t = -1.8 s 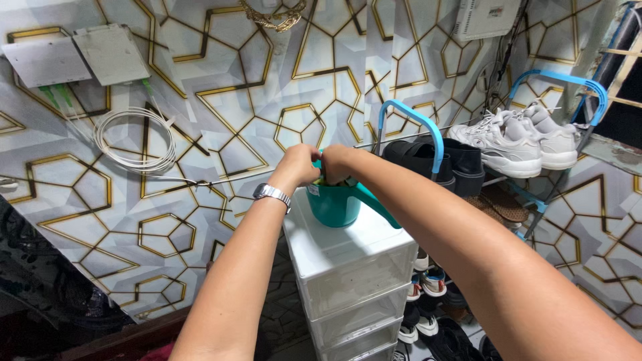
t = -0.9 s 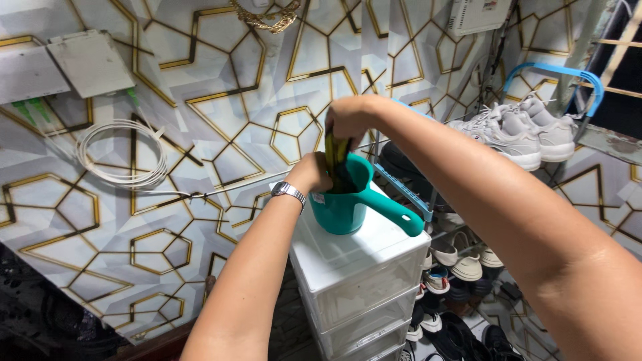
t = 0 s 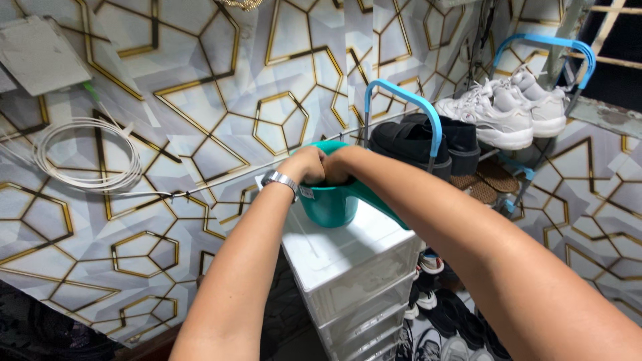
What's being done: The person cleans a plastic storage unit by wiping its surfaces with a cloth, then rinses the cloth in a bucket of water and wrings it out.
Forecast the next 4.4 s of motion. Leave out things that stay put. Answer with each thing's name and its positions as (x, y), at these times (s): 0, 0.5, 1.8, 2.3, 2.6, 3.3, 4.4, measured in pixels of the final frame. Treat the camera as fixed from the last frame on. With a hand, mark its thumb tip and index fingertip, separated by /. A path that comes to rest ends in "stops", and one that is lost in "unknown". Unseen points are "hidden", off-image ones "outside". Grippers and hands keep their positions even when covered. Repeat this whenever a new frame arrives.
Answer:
yellow and gray cleaning cloth: (327, 182) (330, 145) (315, 142) (314, 127) (317, 131) (325, 145) hidden
left hand: (319, 175)/(326, 169) (334, 151)/(334, 148) (312, 117)/(305, 117) (292, 113)/(303, 117) (292, 120)/(303, 124) (327, 113)/(331, 112) (319, 119)/(315, 126)
right hand: (333, 184)/(333, 182) (333, 123)/(334, 121) (328, 118)/(307, 136) (331, 119)/(315, 127) (330, 124)/(315, 132) (322, 137)/(311, 136) (305, 162)/(312, 162)

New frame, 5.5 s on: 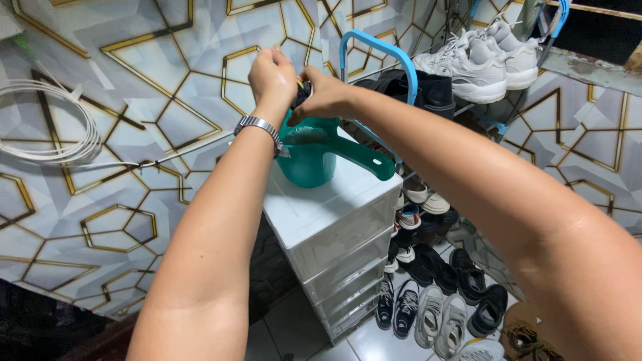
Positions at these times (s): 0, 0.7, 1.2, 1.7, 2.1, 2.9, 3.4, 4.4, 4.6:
teal plastic water dipper: (307, 154) (364, 165) (560, 232) (522, 287) (464, 319) (414, 336) (419, 338) stops
yellow and gray cleaning cloth: (300, 93) (362, 131) (496, 181) (507, 290) (461, 314) (414, 340) (413, 332) stops
left hand: (277, 47)/(283, 59) (366, 96)/(351, 106) (501, 176)/(494, 184) (507, 269)/(507, 258) (453, 300)/(449, 289) (407, 331)/(399, 323) (413, 331)/(404, 322) (417, 319)/(419, 314) (415, 315)/(416, 321)
right hand: (290, 123)/(298, 81) (388, 169)/(392, 121) (573, 233)/(568, 196) (553, 322)/(538, 285) (484, 355)/(479, 325) outside/(429, 344) (423, 327)/(419, 324) (412, 346)/(405, 329) (404, 341)/(403, 335)

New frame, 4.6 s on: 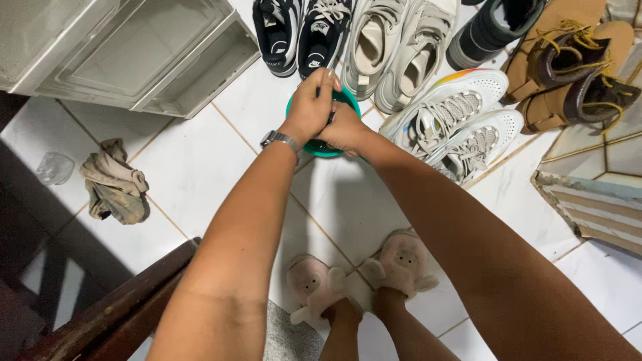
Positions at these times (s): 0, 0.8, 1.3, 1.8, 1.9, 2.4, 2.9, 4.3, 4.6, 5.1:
yellow and gray cleaning cloth: (329, 110) (328, 116) (327, 120) (342, 161) (357, 170) hidden hidden hidden hidden hidden
left hand: (331, 76)/(335, 91) (319, 76)/(319, 87) (316, 95)/(319, 100) (286, 151)/(291, 150) (288, 155)/(302, 159) unknown
right hand: (306, 133)/(310, 123) (305, 124)/(313, 120) (316, 140)/(316, 108) (370, 153)/(363, 143) (391, 134)/(387, 131) unknown

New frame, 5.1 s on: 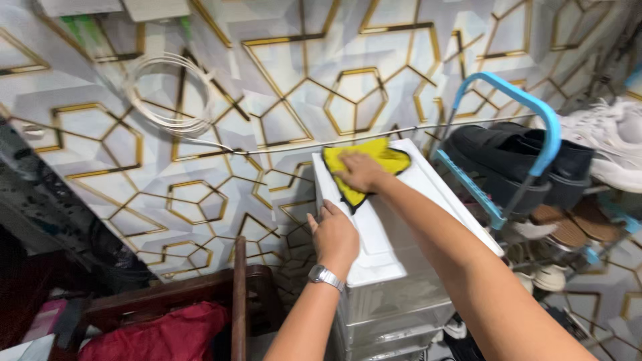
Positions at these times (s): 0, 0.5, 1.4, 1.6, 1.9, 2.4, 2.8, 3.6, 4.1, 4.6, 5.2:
yellow and gray cleaning cloth: (363, 168) (399, 161) (379, 210) (389, 246) (410, 269) (432, 210) (387, 168) (434, 194) (455, 308) (453, 328) (437, 317)
clear plastic storage box door: (396, 297) (396, 297) (396, 297) (396, 297) (396, 297) (396, 297) (396, 297) (396, 297) (396, 297) (396, 297) (430, 290)
left hand: (342, 221)/(323, 201) (344, 225)/(325, 205) (333, 210)/(336, 200) (337, 210)/(336, 202) (342, 204)/(333, 209) (339, 209)/(337, 208) (348, 210)/(350, 214) (342, 207)/(343, 210) (367, 217)/(362, 206) (465, 277)/(455, 271) (431, 316)/(440, 285)
right hand: (335, 174)/(340, 157) (369, 159)/(382, 141) (356, 229)/(349, 206) (359, 264)/(353, 232) (401, 296)/(384, 265) (426, 213)/(430, 186) (347, 180)/(344, 162) (416, 193)/(420, 174) (474, 314)/(458, 295) (449, 288)/(444, 300) (440, 275)/(435, 284)

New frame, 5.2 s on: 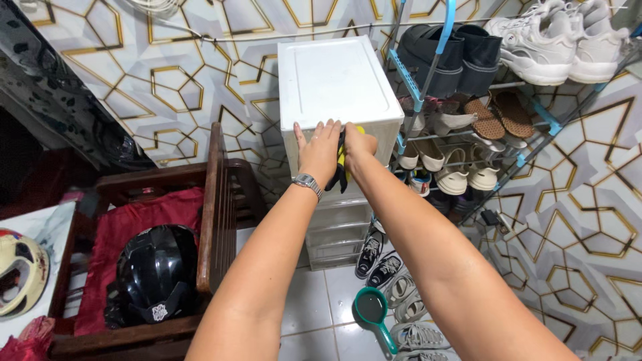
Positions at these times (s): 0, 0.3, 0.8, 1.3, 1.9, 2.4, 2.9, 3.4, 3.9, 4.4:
yellow and gray cleaning cloth: (343, 160) (343, 180) (352, 256) (357, 132) (345, 127) (305, 137) (329, 151) (333, 162) (347, 135) (314, 142)
clear plastic storage box door: (346, 148) (345, 148) (341, 201) (334, 196) stops
left hand: (328, 145)/(337, 123) (322, 153)/(330, 141) (285, 136)/(291, 122) (274, 129)/(286, 122) (272, 130)/(286, 121) (283, 121)/(269, 106) (309, 105)/(292, 115) (317, 97)/(306, 81) (316, 98)/(307, 85) (314, 100)/(306, 79)
right hand: (346, 127)/(345, 137) (352, 146)/(350, 157) (352, 225)/(350, 230) (348, 132)/(363, 111) (333, 138)/(331, 106) (288, 145)/(284, 122) (325, 169)/(321, 147) (313, 159)/(324, 159) (330, 114)/(338, 102) (297, 102)/(290, 97)

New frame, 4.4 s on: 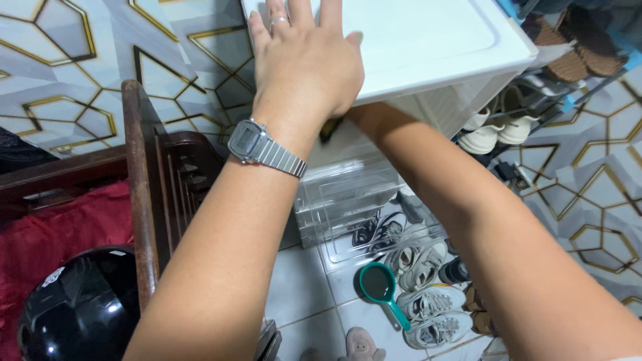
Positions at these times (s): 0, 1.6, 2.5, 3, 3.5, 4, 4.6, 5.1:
yellow and gray cleaning cloth: (333, 126) hidden (345, 152) (459, 94) hidden hidden (332, 155) (391, 175)
left hand: (352, 41)/outside (355, 57)/(326, 7) (374, 38)/outside (369, 41)/outside (374, 48)/outside (371, 44)/outside (373, 42)/outside (377, 42)/outside
right hand: (299, 46)/(279, 34) (353, 44)/(337, 38) (352, 157)/(344, 147) (429, 109)/(432, 81) (336, 78)/(331, 66) (287, 101)/(284, 89) (329, 162)/(323, 149) (384, 199)/(387, 178)

